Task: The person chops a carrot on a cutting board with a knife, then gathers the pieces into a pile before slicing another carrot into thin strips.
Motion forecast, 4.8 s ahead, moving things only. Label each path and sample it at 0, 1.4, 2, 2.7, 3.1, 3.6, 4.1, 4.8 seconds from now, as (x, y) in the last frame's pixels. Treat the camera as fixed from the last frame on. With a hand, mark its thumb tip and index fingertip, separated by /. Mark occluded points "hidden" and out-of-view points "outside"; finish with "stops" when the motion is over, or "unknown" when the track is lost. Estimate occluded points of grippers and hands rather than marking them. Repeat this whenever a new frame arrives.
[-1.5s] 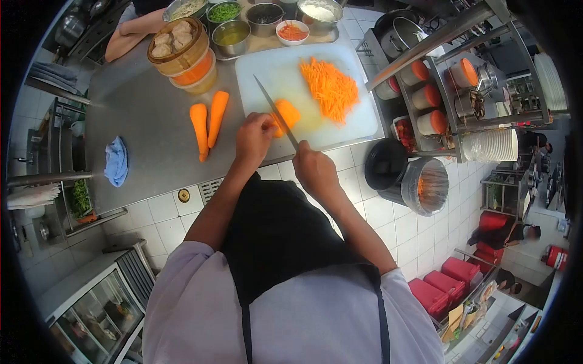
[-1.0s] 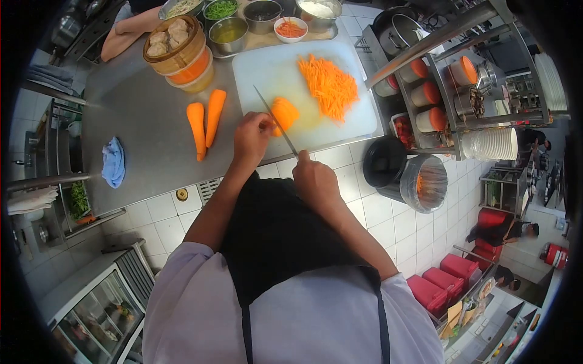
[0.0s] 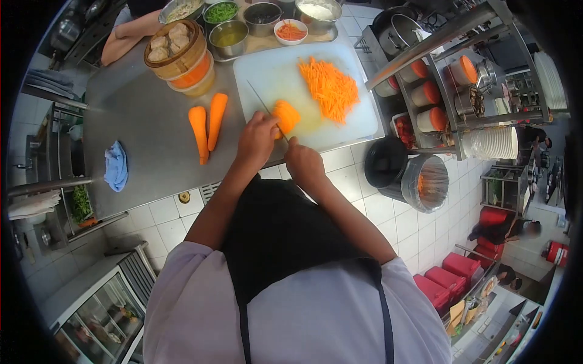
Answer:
kitchen knife: (271, 115) (273, 120) (278, 128) (283, 136) (271, 118) (273, 123) (288, 131) (284, 138)
left hand: (275, 130)/(277, 120) (273, 130)/(269, 127) (274, 129)/(266, 112) (273, 129)/(269, 127) (272, 129)/(268, 126) (273, 129)/(274, 119) (272, 128)/(265, 125) (272, 129)/(267, 127)
right hand: (293, 154)/(294, 152) (297, 163)/(300, 160) (300, 167)/(303, 165) (307, 178)/(312, 178) (292, 159)/(295, 155) (294, 161)/(297, 159) (311, 176)/(316, 178) (307, 181)/(313, 181)

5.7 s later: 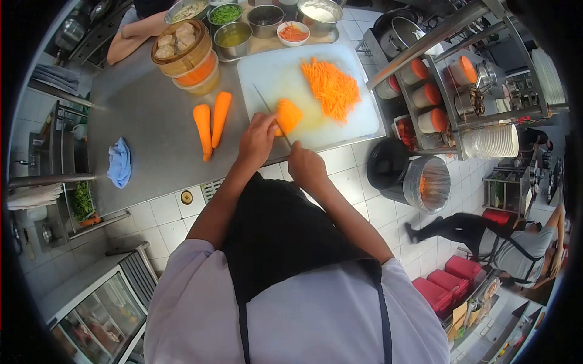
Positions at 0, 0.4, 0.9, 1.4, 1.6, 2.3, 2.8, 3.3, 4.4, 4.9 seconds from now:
kitchen knife: (274, 118) (286, 120) (284, 136) (273, 118) (273, 117) (281, 131) (286, 135) (287, 138) (271, 118) (282, 127)
left hand: (275, 127)/(274, 114) (274, 128)/(267, 121) (275, 128)/(270, 124) (274, 130)/(269, 124) (275, 130)/(269, 124) (274, 129)/(269, 125) (274, 130)/(269, 126) (273, 129)/(269, 126) (274, 132)/(276, 122) (273, 130)/(266, 117)
right hand: (296, 157)/(298, 156) (306, 165)/(310, 163) (311, 180)/(312, 178) (295, 158)/(295, 154) (293, 154)/(294, 151) (302, 171)/(302, 166) (310, 179)/(312, 178) (310, 182)/(313, 180) (292, 157)/(292, 154) (303, 170)/(306, 167)

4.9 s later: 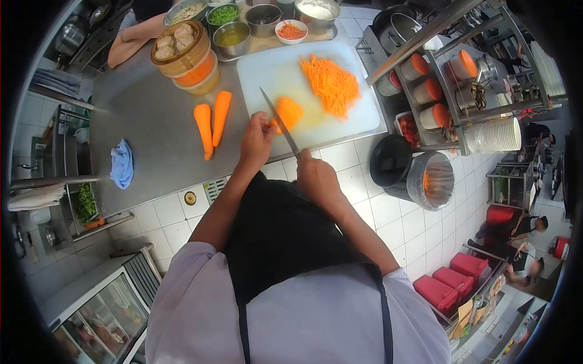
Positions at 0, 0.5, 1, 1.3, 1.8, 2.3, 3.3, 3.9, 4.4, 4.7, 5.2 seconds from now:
kitchen knife: (281, 124) (280, 125) (274, 117) (276, 116) (278, 121) (273, 115) (278, 121) (273, 115) (269, 112) (274, 112) (276, 115)
left hand: (273, 127)/(266, 114) (275, 126)/(270, 123) stops
right hand: (304, 166)/(307, 163) (304, 169)/(304, 163) (294, 157)/(295, 154) (299, 158)/(300, 155) (303, 163)/(304, 160) (295, 156)/(295, 152) (300, 161)/(301, 158) (297, 155)/(297, 151) (289, 150)/(291, 147) (294, 150)/(297, 149) (294, 152)/(299, 153)

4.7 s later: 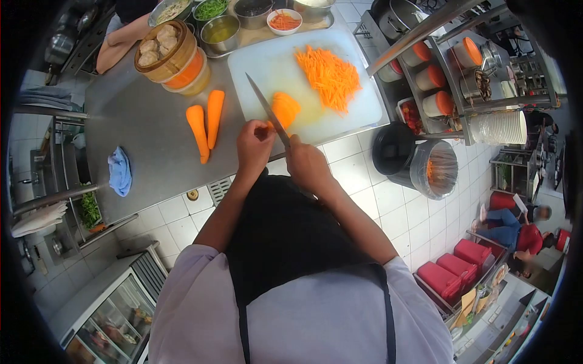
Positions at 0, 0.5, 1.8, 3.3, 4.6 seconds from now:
kitchen knife: (269, 112) (272, 115) hidden (300, 103) (275, 72)
left hand: (272, 130)/(266, 127) (272, 129)/(267, 127) (267, 131)/(265, 125) (283, 136)/(274, 118) (272, 134)/(269, 118)
right hand: (291, 151)/(295, 150) (292, 153)/(298, 153) (275, 150)/(279, 144) (303, 153)/(317, 146) (280, 125)/(292, 114)

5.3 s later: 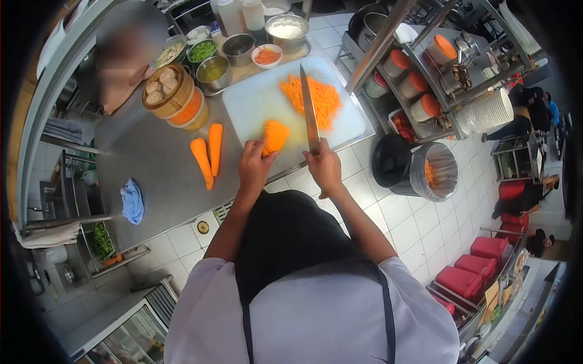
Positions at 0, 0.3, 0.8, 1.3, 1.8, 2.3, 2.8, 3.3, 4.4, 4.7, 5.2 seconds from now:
kitchen knife: (309, 110) (308, 119) (304, 133) (301, 138) (304, 144) (309, 144) (287, 119) (282, 118) (283, 115) stops
sliced carrot piece: (274, 136) (276, 138) (280, 135) (279, 137) (281, 133) (280, 135) (282, 131) (281, 134) (287, 130) stops
left hand: (277, 155)/(266, 137) (283, 152)/(266, 129) (284, 143)/(283, 127) (280, 145)/(285, 134) (282, 143)/(290, 133) (275, 131)/(280, 116) (279, 133)/(280, 128) stops
right hand: (306, 154)/(317, 148) (312, 162)/(321, 156) (315, 174)/(322, 168) (315, 174)/(320, 169) (323, 183)/(323, 176) (328, 181)/(329, 175) (307, 155)/(308, 150) (295, 157)/(304, 157) (295, 149)/(300, 149) (292, 148)/(299, 148) (290, 147)/(298, 147)

